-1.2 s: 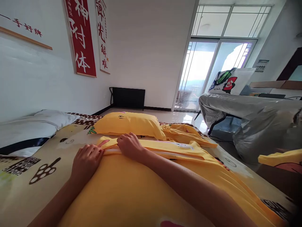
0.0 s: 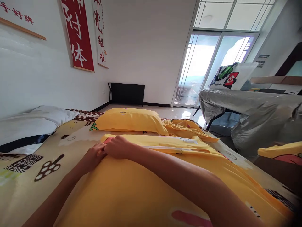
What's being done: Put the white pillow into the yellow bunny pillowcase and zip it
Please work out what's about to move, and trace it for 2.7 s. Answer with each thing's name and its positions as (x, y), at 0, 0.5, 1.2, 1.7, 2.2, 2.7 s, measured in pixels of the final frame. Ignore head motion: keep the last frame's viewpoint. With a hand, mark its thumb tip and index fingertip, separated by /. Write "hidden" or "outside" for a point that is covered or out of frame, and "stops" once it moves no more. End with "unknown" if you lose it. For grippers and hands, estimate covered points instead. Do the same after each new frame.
yellow bunny pillowcase with pillow: (147, 184) (156, 185) (156, 182) (162, 183) (169, 182) (173, 175)
left hand: (108, 150)/(106, 154) (106, 148)/(107, 150) (122, 144)/(123, 145) (124, 140)/(122, 144) (166, 145)/(165, 142) (193, 145)/(192, 150)
right hand: (110, 150)/(112, 154) (138, 143)/(139, 146) (124, 145)/(124, 148) (160, 141)/(159, 144) (184, 144)/(183, 147) (205, 150)/(201, 153)

